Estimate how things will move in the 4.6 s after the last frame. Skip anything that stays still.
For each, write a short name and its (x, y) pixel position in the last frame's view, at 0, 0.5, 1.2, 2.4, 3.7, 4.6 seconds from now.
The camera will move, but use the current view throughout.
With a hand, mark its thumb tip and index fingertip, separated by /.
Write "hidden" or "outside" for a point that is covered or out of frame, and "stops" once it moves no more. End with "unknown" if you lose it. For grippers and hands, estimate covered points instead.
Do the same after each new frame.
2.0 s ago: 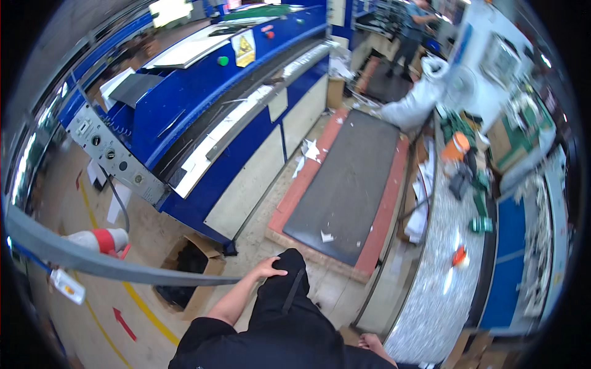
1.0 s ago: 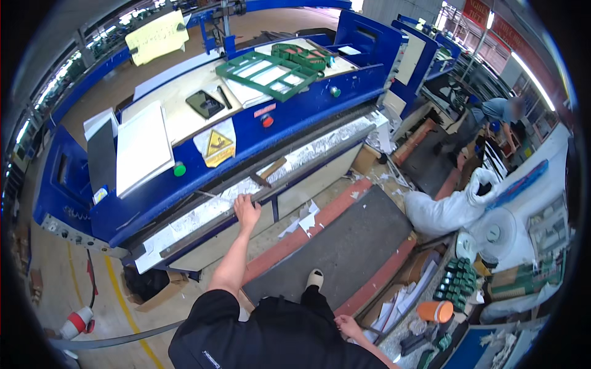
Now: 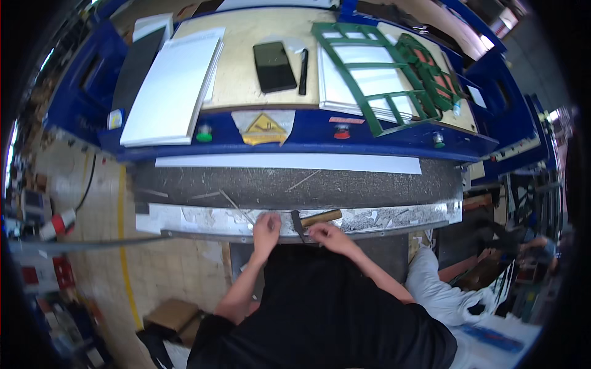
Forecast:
long white sheet: (291, 162) (291, 162) (291, 162) (291, 162) (295, 158) (329, 179)
left hand: (283, 220)/(280, 216) (281, 228)/(281, 223) (222, 223)/(209, 211) (210, 185)/(215, 183) (186, 237)/(181, 240) (259, 207)/(258, 205)
right hand: (314, 234)/(311, 233) (347, 202)/(345, 201) (261, 210)/(264, 205) (292, 211)/(289, 212) (342, 165)/(336, 161) (380, 196)/(375, 194)

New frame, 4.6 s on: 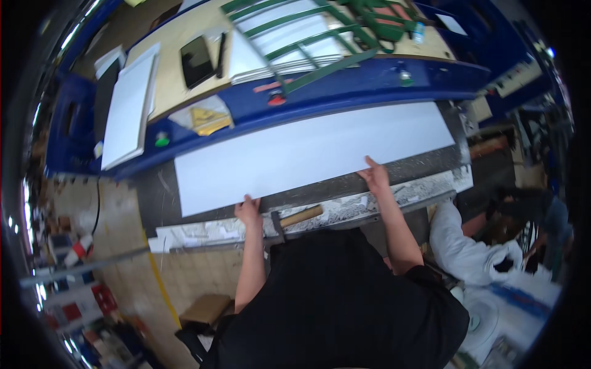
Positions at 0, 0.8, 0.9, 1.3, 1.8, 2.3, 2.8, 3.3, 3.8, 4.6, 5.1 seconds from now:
long white sheet: (312, 151) (298, 164) (295, 161) (284, 162) (259, 170) stops
green grid-shaped cutting die: (297, 39) (297, 39) (297, 39) (297, 39) (297, 39) (311, 17) (321, 95) (242, 198) (206, 182) stops
hammer with wooden handle: (297, 218) (297, 218) (297, 218) (297, 218) (297, 218) (269, 236) (233, 237) stops
left hand: (244, 194)/(244, 193) (247, 206)/(250, 211) (248, 205)/(251, 210) (242, 202)/(249, 212) (250, 216)/(247, 233) (276, 232)/(272, 229) (283, 219)/(282, 226) (181, 215)/(180, 212) (197, 222)/(186, 204) stops
right hand: (366, 157)/(362, 156) (368, 173)/(363, 175) (369, 173)/(364, 175) (348, 192)/(350, 200) (286, 45)/(299, 46) (322, 12)/(356, 25) (347, 127)/(375, 134) (250, 217)/(263, 218) (201, 187)/(209, 188) (229, 177)/(224, 152) (230, 177)/(227, 155)

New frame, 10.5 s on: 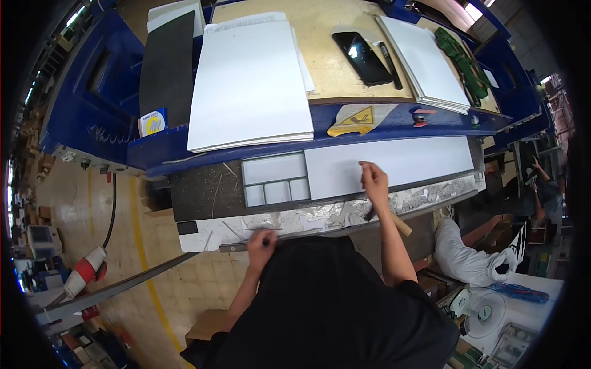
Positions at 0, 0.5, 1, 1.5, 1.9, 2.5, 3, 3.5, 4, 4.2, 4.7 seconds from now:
green grid-shaped cutting die: (275, 179) (275, 179) (275, 179) (275, 179) (275, 179) (275, 179) (275, 179) (275, 179) (278, 183) (280, 185) (281, 190)
left hand: (275, 234)/(270, 233) (277, 199)/(272, 208) (273, 195)/(269, 203) (275, 193)/(272, 202) (276, 195)/(274, 203) (275, 187)/(274, 193) (281, 189)/(280, 189) (290, 194)/(287, 190) (298, 201)/(287, 193) (303, 210)/(286, 192) (300, 216)/(286, 197)
right hand: (364, 166)/(359, 165) (427, 62)/(425, 70) outside outside (404, 4)/(406, 3) (291, 190)/(301, 195) (326, 199)/(320, 185) (330, 197)/(330, 188) (320, 197)/(328, 206) (311, 209)/(326, 216) (313, 215)/(322, 221)

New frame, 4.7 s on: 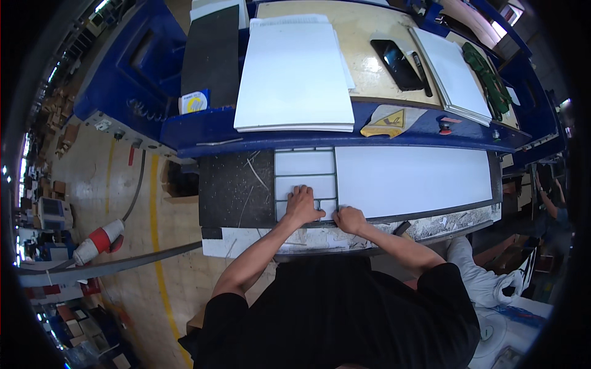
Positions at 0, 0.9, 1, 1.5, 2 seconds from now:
hammer with wooden handle: (406, 235) (408, 263) (361, 241) (359, 240) (376, 247)
left hand: (321, 212)/(309, 193) (305, 199)/(304, 189) stops
right hand: (334, 213)/(342, 219) (382, 248)/(380, 250) (363, 247)/(365, 250) (354, 251)/(361, 254) (377, 254)/(387, 252)

